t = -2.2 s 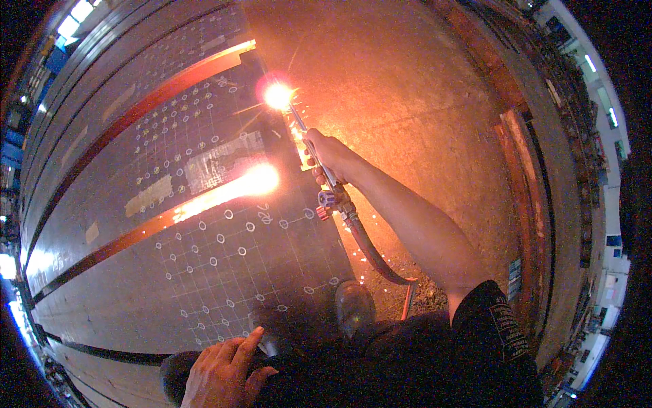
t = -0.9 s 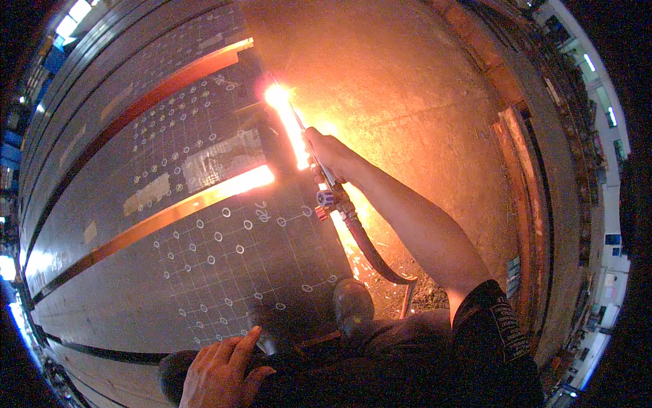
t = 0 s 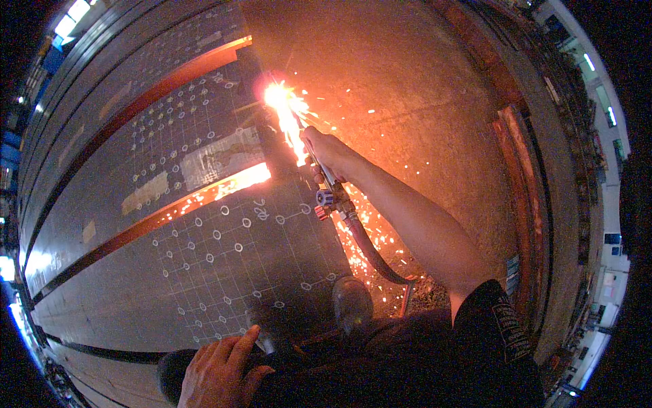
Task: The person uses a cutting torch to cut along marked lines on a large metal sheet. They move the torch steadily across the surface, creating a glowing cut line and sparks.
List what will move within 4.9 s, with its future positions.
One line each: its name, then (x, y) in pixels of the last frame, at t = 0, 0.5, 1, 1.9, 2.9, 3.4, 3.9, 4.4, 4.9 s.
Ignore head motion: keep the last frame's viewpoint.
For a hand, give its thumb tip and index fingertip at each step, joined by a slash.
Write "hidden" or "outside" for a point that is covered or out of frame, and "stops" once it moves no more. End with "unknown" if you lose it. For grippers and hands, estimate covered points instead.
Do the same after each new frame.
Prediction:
gas cutting torch with hose: (313, 156) (315, 158) (315, 159) (317, 161) (318, 163) (319, 164) (320, 165) stops
right hand: (303, 132)/(305, 153) (306, 132)/(308, 156) (304, 132)/(306, 155) (306, 134)/(305, 158) (308, 135)/(307, 159) (309, 135)/(308, 160) (310, 135)/(307, 161) (311, 135)/(310, 163) (312, 142)/(310, 163)

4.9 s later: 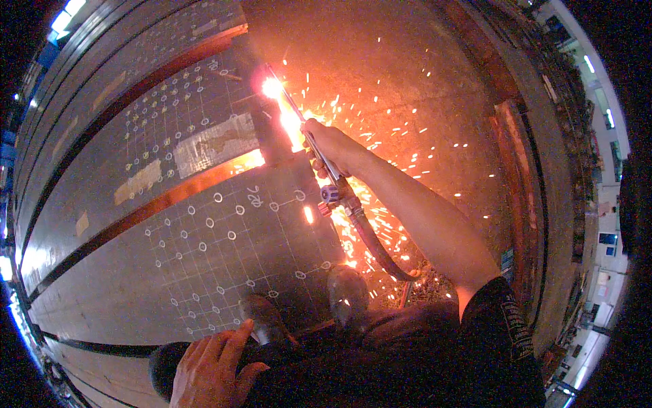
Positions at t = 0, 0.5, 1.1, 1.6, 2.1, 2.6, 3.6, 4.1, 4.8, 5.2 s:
gas cutting torch with hose: (318, 152) (319, 156) (335, 154) (332, 141) (329, 148) (318, 141) (311, 150) (313, 154) (312, 152) (311, 148)
left hand: (257, 368)/(247, 324) (262, 367)/(249, 323) (261, 365)/(251, 321) (247, 350)/(238, 310) (245, 323)/(234, 288) (310, 252)/(301, 245) (328, 223)/(314, 217) (331, 225)/(321, 217) (332, 220)/(320, 214) (337, 218)/(328, 210)
right hand: (307, 124)/(305, 147) (303, 131)/(309, 151) (323, 131)/(323, 150) (325, 146)/(331, 133) (318, 138)/(320, 126) (321, 117)/(304, 138) (313, 127)/(300, 148) (315, 129)/(301, 150) (314, 124)/(305, 147) (303, 123)/(293, 145)

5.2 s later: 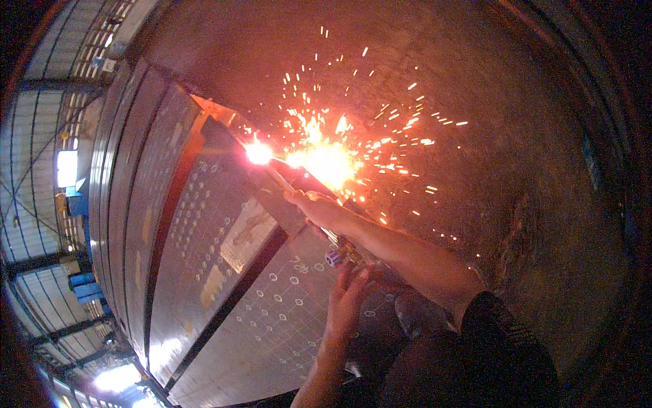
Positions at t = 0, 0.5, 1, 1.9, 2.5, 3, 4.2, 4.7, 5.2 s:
gas cutting torch with hose: (311, 214) (313, 216) (316, 214) (313, 208) (323, 185) (324, 204) stops
left hand: (366, 274)/(361, 260) (378, 269)/(376, 254) (385, 264)/(381, 249) (379, 266)/(374, 253) (260, 350)/(249, 337) (251, 361)/(249, 350) (255, 370)/(250, 358) stops
right hand: (287, 197)/(299, 213) (288, 197)/(295, 195) (296, 199)/(311, 209) (296, 194)/(314, 205) (311, 193)/(316, 169) (304, 193)/(317, 192) (300, 197)/(319, 207) (304, 195)/(319, 198) (306, 197)/(321, 208)

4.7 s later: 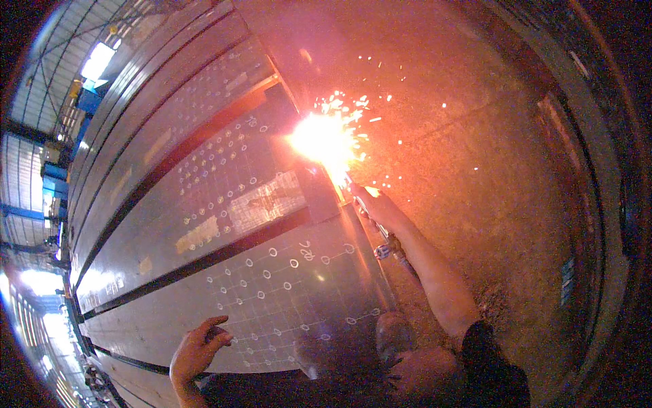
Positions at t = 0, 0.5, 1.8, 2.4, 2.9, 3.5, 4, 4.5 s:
gas cutting torch with hose: (363, 206) (365, 208) (365, 210) (359, 213) (373, 215) (369, 218) stops
right hand: (354, 187)/(357, 198) (356, 190)/(358, 206) (353, 202)/(358, 205) (350, 205)/(353, 211) (367, 195)/(366, 205) (359, 198)/(363, 216) (359, 195)/(360, 208) (355, 195)/(357, 208)

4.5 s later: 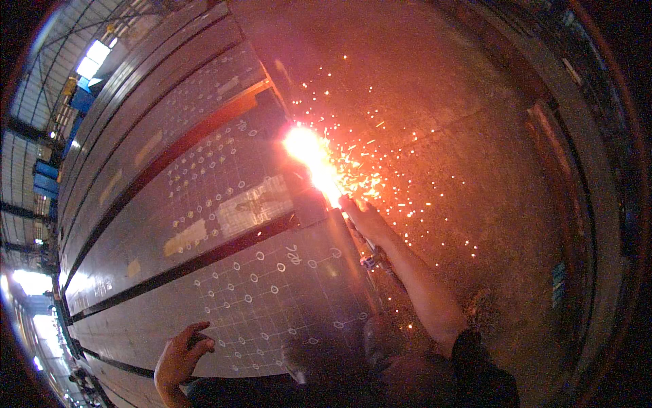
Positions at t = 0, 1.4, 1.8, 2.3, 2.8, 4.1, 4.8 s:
gas cutting torch with hose: (354, 220) (338, 214) (338, 215) (365, 224) (374, 224) (345, 223) (320, 216)
left hand: (210, 342)/(206, 327) (203, 334)/(205, 321) (204, 335)/(206, 322) (208, 341)/(206, 325) (216, 363)/(208, 341) (212, 358)/(205, 338) (205, 348)/(206, 332)
right hand: (342, 199)/(344, 212) (329, 212)/(336, 217) (331, 207)/(340, 211) (360, 212)/(357, 216) (369, 209)/(367, 223) (336, 207)/(342, 223) (307, 212)/(314, 227)

